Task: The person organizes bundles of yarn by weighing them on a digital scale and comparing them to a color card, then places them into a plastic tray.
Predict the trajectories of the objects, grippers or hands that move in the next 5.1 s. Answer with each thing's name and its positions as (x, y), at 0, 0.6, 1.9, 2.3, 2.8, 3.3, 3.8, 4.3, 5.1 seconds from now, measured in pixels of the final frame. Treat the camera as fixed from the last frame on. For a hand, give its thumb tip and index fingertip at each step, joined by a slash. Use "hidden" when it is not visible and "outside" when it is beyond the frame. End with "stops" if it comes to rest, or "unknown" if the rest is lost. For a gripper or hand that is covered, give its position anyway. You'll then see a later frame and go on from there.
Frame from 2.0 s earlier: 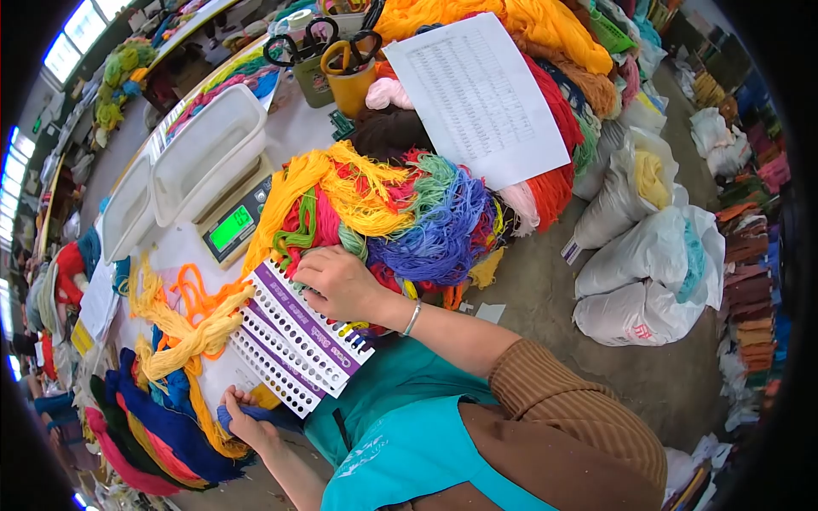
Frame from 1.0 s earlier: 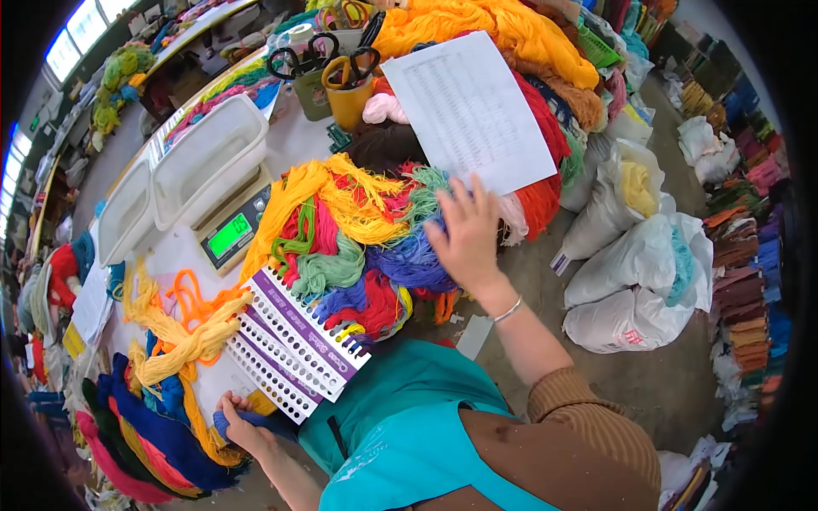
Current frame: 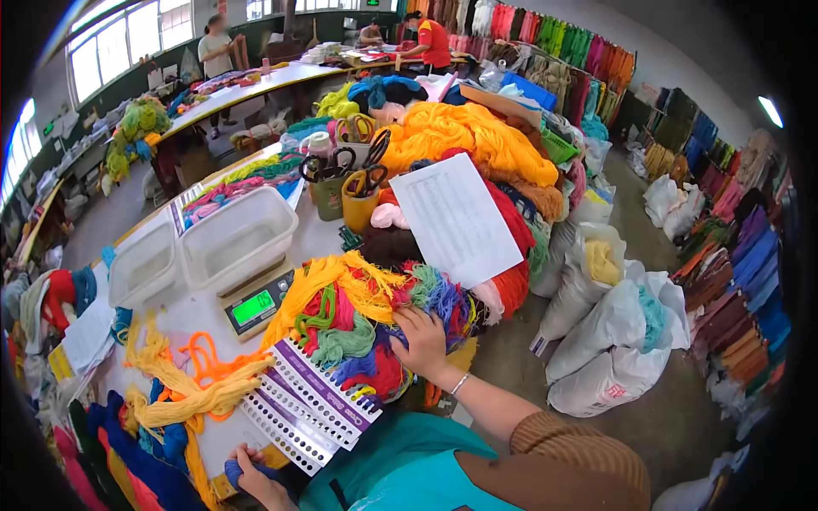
blue yarn bundle: (245, 471) (243, 473) (242, 469) (247, 468) (246, 471) (255, 483) (261, 472) (266, 473) (268, 474)
left hand: (236, 450)/(242, 448) (238, 451)/(243, 448) (267, 462)/(269, 459) (267, 446)/(269, 443) (243, 447)/(246, 446) (223, 467)/(231, 457) (237, 454)/(243, 446) stops
right hand: (394, 339)/(398, 316) (396, 339)/(400, 319) (391, 482)/(372, 492) (429, 470)/(446, 478) (341, 360)/(327, 350) (328, 359)/(318, 351) (328, 346)/(317, 336) (408, 274)/(416, 245) (416, 273)/(435, 250)

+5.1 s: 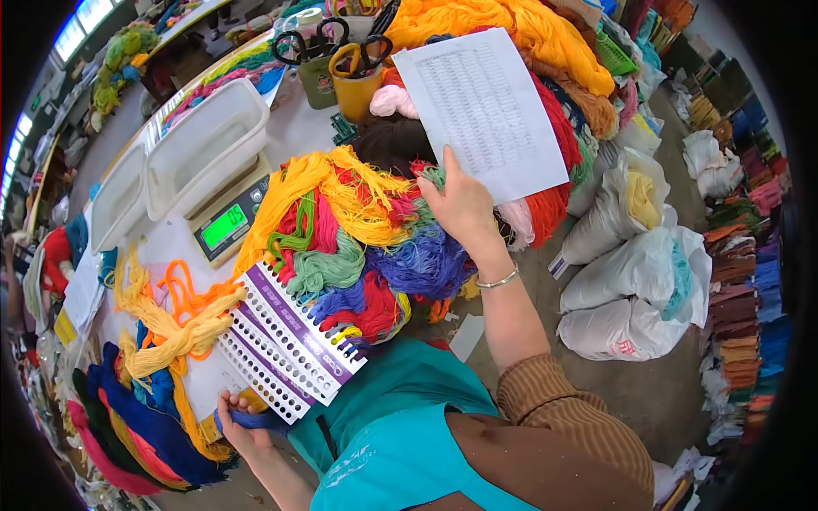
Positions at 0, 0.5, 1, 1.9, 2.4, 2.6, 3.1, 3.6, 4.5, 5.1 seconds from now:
blue yarn bundle: (249, 419) (250, 419) (250, 420) (254, 449) (237, 440) (230, 445) (229, 447) (234, 446) (233, 458) (221, 508)
thin blue yarn strand: hidden hidden hidden hidden hidden (227, 419) (224, 422) (228, 419) (268, 296) (240, 338)
left hand: (218, 399)/(223, 393) (219, 399)/(224, 393) (219, 399)/(225, 393) (215, 447)/(225, 410) (217, 430)/(229, 406) (227, 432)/(224, 410) (210, 436)/(219, 411) (216, 434)/(229, 410) outside (203, 462)/(195, 440)
right hand: (424, 181)/(453, 150) (424, 179)/(454, 149) (424, 174)/(456, 146) (254, 425)/(249, 417) (240, 413)/(242, 414) (240, 414)/(243, 416) (239, 425)/(240, 423) (239, 432)/(239, 429) (247, 147)/(272, 161) (216, 374)/(201, 363)

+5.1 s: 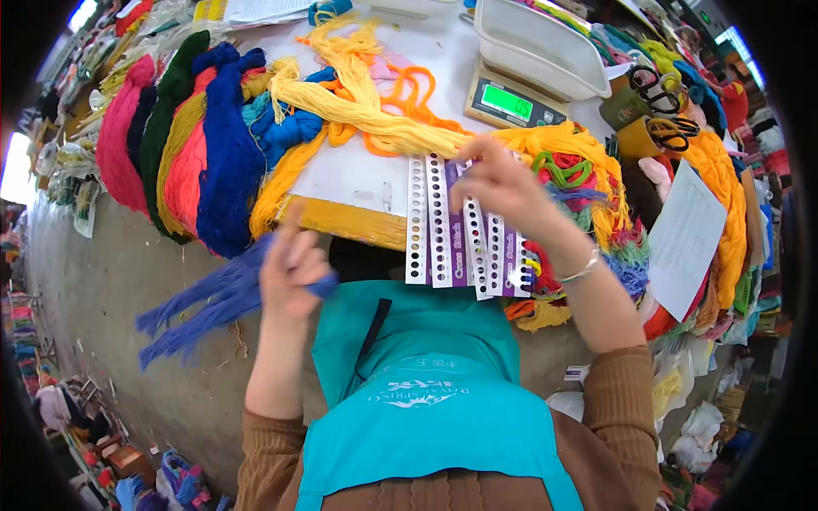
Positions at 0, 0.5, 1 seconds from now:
blue yarn bundle: (230, 294) (349, 200) (361, 194)
thin blue yarn strand: (562, 195) (531, 207) (537, 207)
left hand: (279, 232)/(297, 204) (390, 173)/(397, 179) (421, 181)/(415, 183)
right hand: (471, 184)/(465, 161) (418, 179)/(417, 172) (429, 149)/(430, 148)

